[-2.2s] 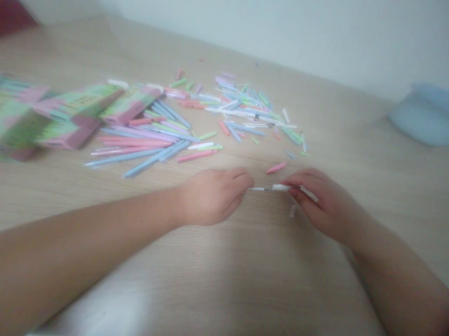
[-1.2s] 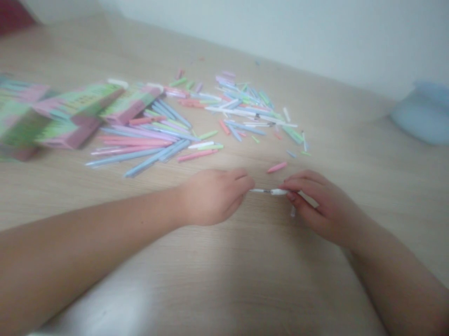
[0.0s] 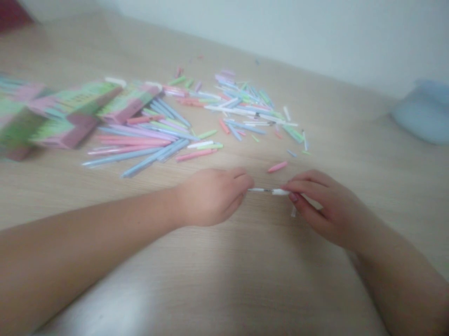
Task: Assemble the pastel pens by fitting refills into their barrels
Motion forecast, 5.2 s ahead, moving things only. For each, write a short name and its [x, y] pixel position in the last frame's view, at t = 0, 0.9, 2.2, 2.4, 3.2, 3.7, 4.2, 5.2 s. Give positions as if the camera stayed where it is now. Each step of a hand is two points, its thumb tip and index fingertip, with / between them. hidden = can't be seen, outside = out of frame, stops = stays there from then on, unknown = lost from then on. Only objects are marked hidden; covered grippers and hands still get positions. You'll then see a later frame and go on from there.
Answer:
white pen barrel: [286, 192] [288, 188] [262, 227] [258, 222] [266, 217] [273, 216] [275, 218] [266, 214]
right hand: [292, 199]/[279, 191] [292, 193]/[283, 189] [255, 221]/[245, 219] [257, 218]/[251, 218] [269, 217]/[267, 219] [272, 218]/[264, 218] [277, 217]/[260, 218] [272, 211]/[263, 215]

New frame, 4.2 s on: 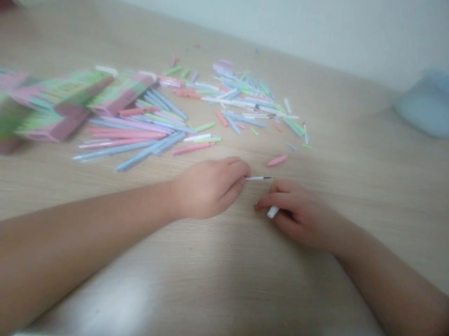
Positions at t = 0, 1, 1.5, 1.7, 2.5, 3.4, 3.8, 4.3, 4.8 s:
white pen barrel: [274, 212] [265, 208] [270, 217] [270, 219] [277, 218] [277, 201] [279, 194] [276, 191] [279, 186]
thin white pen refill: [255, 177] [255, 179] [255, 179] [256, 179] [256, 178] [257, 172] [256, 168] [258, 169] [261, 174]
left hand: [245, 184]/[243, 184] [244, 184]/[244, 184] [244, 184]/[243, 186] [244, 184]/[243, 185] [245, 184]/[244, 184] [246, 178]/[243, 180] [248, 175]/[241, 179] [252, 172]/[243, 176] [248, 180]/[244, 180]
right hand: [276, 212]/[259, 213] [271, 206]/[262, 210] [272, 207]/[267, 207] [269, 209]/[261, 203] [282, 209]/[278, 214] [278, 202]/[279, 204] [278, 199]/[280, 201] [277, 196]/[279, 199] [280, 192]/[272, 191]

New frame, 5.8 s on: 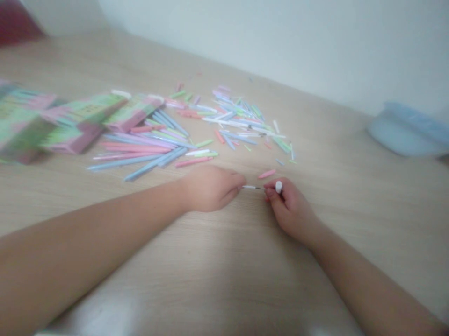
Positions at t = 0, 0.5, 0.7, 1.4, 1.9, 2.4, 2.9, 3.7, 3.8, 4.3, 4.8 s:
white pen barrel: [279, 187] [275, 189] [272, 190] [262, 199] [264, 195] [266, 196] [258, 198] [250, 197] stops
thin white pen refill: [249, 187] [249, 188] [250, 189] [241, 191] [242, 189] [241, 189] [243, 194] hidden hidden hidden hidden
left hand: [239, 190]/[235, 193] [239, 191]/[237, 192] [239, 192]/[237, 193] [249, 196]/[229, 196] [248, 194]/[228, 196] [248, 195]/[227, 196] [247, 199]/[228, 198] [235, 200]/[259, 174] [235, 200]/[263, 172] [240, 201]/[268, 172] [239, 201]/[263, 171]
right hand: [269, 189]/[265, 190] [264, 192]/[262, 193] [261, 193]/[261, 196] [259, 203]/[249, 192] [261, 201]/[261, 202] [261, 202]/[263, 203] [256, 203]/[259, 206] [250, 203]/[249, 203] [249, 203]/[248, 203] [246, 202]/[243, 201] [246, 202]/[243, 202]

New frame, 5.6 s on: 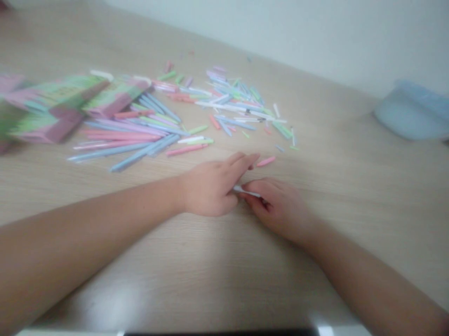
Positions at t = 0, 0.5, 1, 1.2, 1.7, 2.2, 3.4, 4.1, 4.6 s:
white pen barrel: [247, 192] [238, 191] [256, 183] [258, 183] [272, 183] [266, 184] [266, 182] [265, 185] [261, 182]
left hand: [234, 194]/[261, 157] [239, 182]/[262, 152] [244, 185]/[252, 174] [244, 181]/[252, 178] [243, 180]/[249, 177] stops
right hand: [245, 196]/[245, 199] [245, 197]/[238, 189] [254, 187]/[247, 182] [258, 187]/[248, 176] [266, 186]/[268, 178] [264, 187]/[285, 198] [267, 186]/[265, 172] [268, 188]/[268, 188] [268, 186]/[262, 189]

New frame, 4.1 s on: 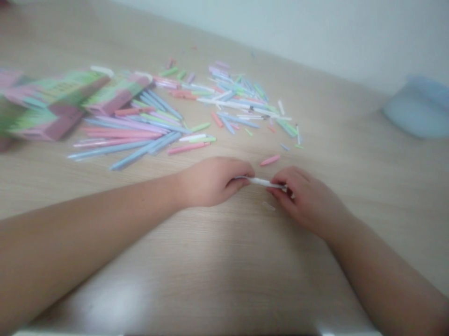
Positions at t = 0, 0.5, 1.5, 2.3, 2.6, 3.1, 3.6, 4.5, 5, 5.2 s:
pale lilac pen top section: [243, 178] [248, 177] [248, 178] [251, 182] [252, 184] [253, 179] hidden hidden [254, 181] [254, 182]
small clear plastic cap: [269, 206] [269, 206] [258, 246] hidden hidden hidden hidden hidden hidden hidden
left hand: [248, 182]/[251, 181] [247, 180]/[251, 179] [248, 182]/[251, 182] [248, 184]/[252, 184] [249, 186]/[250, 188] [249, 183]/[251, 183] [250, 188]/[249, 190] [250, 190]/[250, 190] [249, 184]/[252, 183] [249, 188]/[249, 186]
right hand: [272, 188]/[272, 188] [272, 186]/[266, 189] [265, 191]/[264, 187] [266, 192]/[267, 191] [263, 193]/[272, 206] [261, 190]/[262, 188] [261, 192]/[272, 206] [261, 191]/[273, 208] [266, 190]/[268, 189] [264, 191]/[268, 197]

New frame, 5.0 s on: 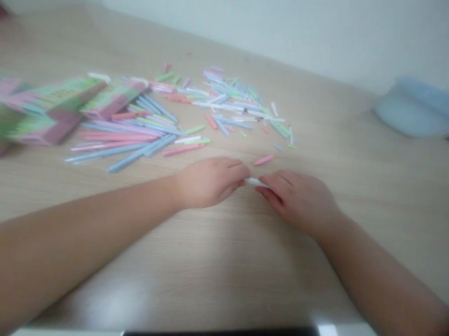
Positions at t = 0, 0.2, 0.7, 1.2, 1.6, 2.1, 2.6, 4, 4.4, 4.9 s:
white pen barrel: [260, 183] [254, 185] [259, 189] [273, 173] [268, 177] [267, 178] [267, 169] hidden hidden hidden
pale lilac pen top section: [248, 180] [247, 181] [247, 184] [246, 187] [250, 200] [250, 204] [242, 171] hidden hidden hidden
left hand: [243, 184]/[246, 182] [243, 187]/[243, 186] [246, 190]/[248, 188] [249, 200]/[266, 175] [248, 222]/[269, 193] [246, 223]/[265, 195] [239, 177]/[243, 169] [222, 148]/[226, 138] [225, 138]/[229, 132] [226, 140]/[226, 139]
right hand: [259, 189]/[262, 189] [258, 190]/[262, 196] [260, 189]/[264, 204] [279, 163]/[266, 168] [274, 159]/[263, 166] [271, 160]/[263, 167] [265, 169]/[264, 164] [256, 169]/[260, 157] [256, 171]/[258, 158] [254, 175]/[255, 161]

